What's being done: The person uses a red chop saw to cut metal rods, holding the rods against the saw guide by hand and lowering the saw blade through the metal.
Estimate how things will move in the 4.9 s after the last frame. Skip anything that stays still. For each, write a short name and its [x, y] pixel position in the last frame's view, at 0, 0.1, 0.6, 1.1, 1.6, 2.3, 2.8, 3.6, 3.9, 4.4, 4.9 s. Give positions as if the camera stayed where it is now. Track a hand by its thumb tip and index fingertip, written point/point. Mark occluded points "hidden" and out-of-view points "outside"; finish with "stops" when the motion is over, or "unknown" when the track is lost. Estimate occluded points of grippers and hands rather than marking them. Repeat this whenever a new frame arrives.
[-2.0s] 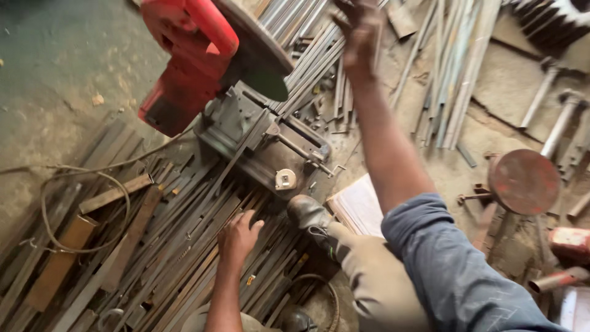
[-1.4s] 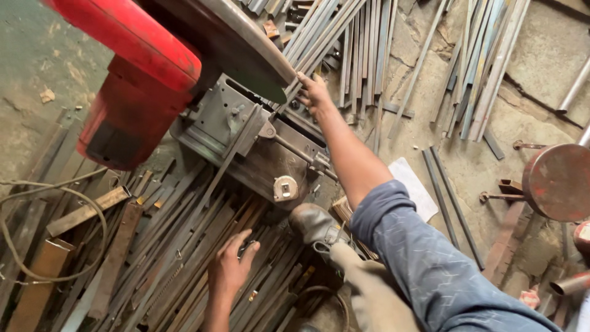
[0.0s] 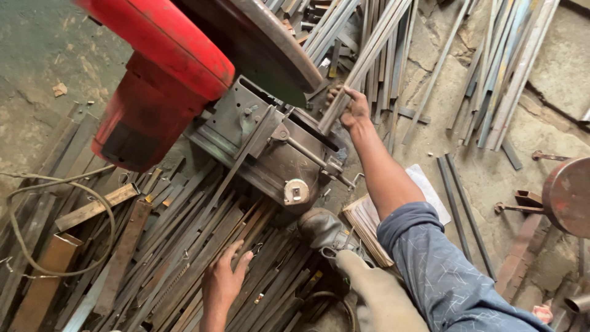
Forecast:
bundle of grey steel rods: [369, 55] [375, 53] [403, 63] [396, 65] [396, 65] [396, 65] [396, 65] [396, 65] [396, 65] [396, 65] hidden
thin grey steel rod: hidden hidden hidden hidden [348, 40] [384, 53] [380, 66] [380, 66] [380, 66] hidden hidden
bundle of blue-grey steel rods: [330, 28] [330, 28] [330, 28] [330, 28] [330, 28] [330, 28] [335, 37] [335, 44] [359, 63] [385, 50] [399, 43]
left hand: [249, 254]/[239, 242] [249, 255]/[239, 242] [242, 257]/[231, 243] [241, 252]/[231, 238] [241, 256]/[229, 244] [244, 250]/[234, 238] [247, 251]/[236, 238] [252, 251]/[242, 241] [255, 248]/[245, 236] [251, 250]/[240, 236] [238, 247]/[228, 233]
right hand: [343, 85]/[339, 86] [350, 82]/[346, 85] [372, 102]/[371, 102] [324, 72]/[330, 69] [323, 82]/[319, 87] [351, 100]/[369, 82] [303, 71]/[296, 66] [303, 73]/[299, 72] [336, 86]/[336, 86] [369, 80]/[366, 83] [377, 94]/[376, 94]

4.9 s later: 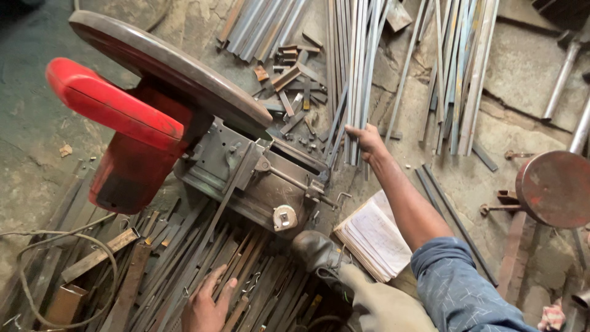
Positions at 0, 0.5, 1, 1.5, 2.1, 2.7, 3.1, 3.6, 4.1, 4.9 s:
white tape measure: [284, 218] [284, 218] [284, 218] [284, 218] [284, 218] [284, 218] [284, 218] [284, 218] [282, 222] [268, 225]
square steel rod: [209, 231] [209, 231] [209, 231] [209, 231] [208, 232] [224, 235] [274, 177] [273, 181] [277, 171] [277, 171]
bundle of blue-grey steel rods: [360, 83] [346, 104] stops
left hand: [232, 280]/[222, 268] [234, 278]/[224, 266] [205, 296]/[192, 287] [183, 321]/[175, 308] [219, 235]/[214, 225] [233, 238]/[226, 241] [236, 251]/[228, 253] [229, 262]/[224, 258] [264, 241]/[255, 234] [277, 223]/[265, 210]
right hand: [347, 125]/[347, 126] [350, 134]/[353, 141] [331, 141]/[343, 138] [321, 217]/[309, 217] [335, 227]/[322, 218] [331, 220]/[326, 215] [328, 221]/[324, 215] [297, 229]/[285, 222] [282, 234]/[270, 205] [276, 221]/[271, 206]

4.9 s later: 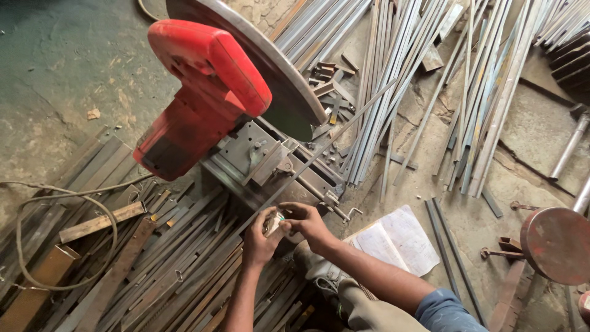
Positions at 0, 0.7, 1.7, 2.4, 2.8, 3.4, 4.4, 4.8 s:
white tape measure: [274, 223] [200, 257] [223, 249] hidden hidden hidden hidden [217, 270]
square steel rod: [300, 171] [300, 171] [292, 174] [295, 168] [281, 180] [288, 177] [285, 177] [278, 182]
left hand: [286, 223]/[274, 207] [220, 247]/[214, 245] [235, 237]/[230, 237] [240, 223]/[234, 226] [236, 228]/[228, 231] [240, 229]/[230, 231] stops
right hand: [283, 221]/[279, 205] [339, 141]/[341, 137] [321, 142]/[316, 150] [326, 154]/[321, 152] [297, 188]/[291, 180] [299, 174]/[297, 172] [315, 181]/[318, 188] [304, 204]/[304, 205]

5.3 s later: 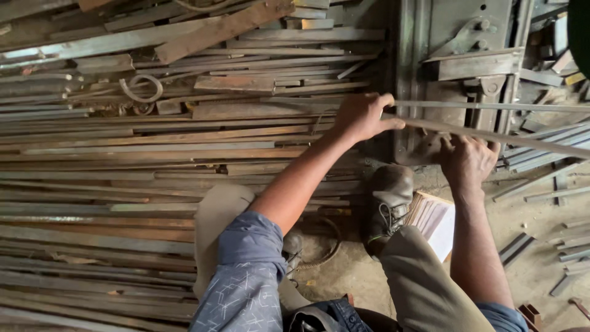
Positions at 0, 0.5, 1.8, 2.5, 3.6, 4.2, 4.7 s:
white tape measure: [325, 124] [367, 127] [386, 117] stops
square steel rod: [442, 104] [450, 97] [426, 46] [384, 51] [390, 33] [394, 27] [397, 27]
left hand: [400, 125]/[385, 104] [380, 108]/[368, 89] [384, 46]/[366, 44] [335, 60]/[335, 46] [358, 40]/[348, 34] [362, 32]/[350, 31] [367, 28]/[355, 31]
right hand: [444, 139]/[450, 134] [432, 148]/[431, 140] outside outside outside outside outside

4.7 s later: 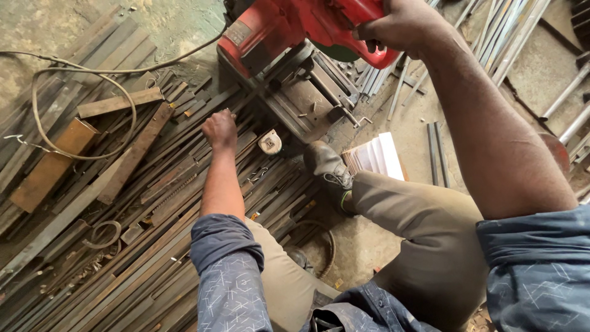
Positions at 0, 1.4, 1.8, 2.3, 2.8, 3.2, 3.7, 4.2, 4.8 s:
red chop saw: [300, 18] [293, 20] [296, 17] [295, 22] [298, 22] [303, 25] [304, 33] [299, 33] [298, 25]
square steel rod: [249, 98] [246, 104] [247, 103] [248, 107] [250, 113] [254, 114] [253, 115] [251, 116] [248, 113]
left hand: [232, 112]/[228, 119] [233, 117]/[227, 122] [233, 117]/[226, 123] [234, 117]/[230, 124] [236, 123]/[232, 128] stops
right hand: [358, 36]/[363, 23] [352, 44]/outside [357, 45]/outside [354, 49]/outside [358, 57]/outside [357, 61]/[348, 3] [358, 69]/[351, 11] stops

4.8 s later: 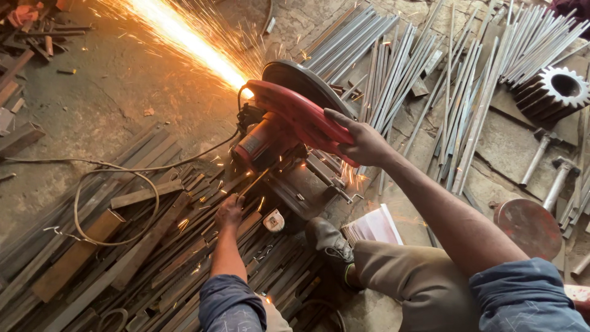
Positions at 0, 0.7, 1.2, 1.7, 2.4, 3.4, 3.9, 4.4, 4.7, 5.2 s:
red chop saw: [289, 118] [283, 116] [277, 104] [277, 66] stops
square steel rod: [252, 185] [249, 182] [246, 186] [236, 190] [231, 216] [237, 206] [237, 200] [239, 202] [229, 162] [252, 88]
short square steel rod: hidden hidden hidden [352, 81] hidden [370, 70] [414, 79] [355, 96] [273, 90] [238, 61]
left hand: [243, 195]/[238, 197] [240, 189]/[237, 192] [244, 195]/[232, 197] [217, 213]/[205, 218] [212, 231]/[199, 239] [212, 229]/[201, 240] [217, 219]/[201, 225] [230, 210]/[212, 206] [235, 169]/[213, 168] [280, 178]/[234, 151]
right hand: [339, 147]/[327, 107] [344, 146]/[328, 105] [325, 78]/[329, 77] [383, 48]/[390, 44] [325, 104]/[323, 106] [356, 88]/[345, 94] [400, 104]/[385, 115] [365, 142]/[358, 135] [312, 136]/[305, 136] [279, 160]/[272, 172]

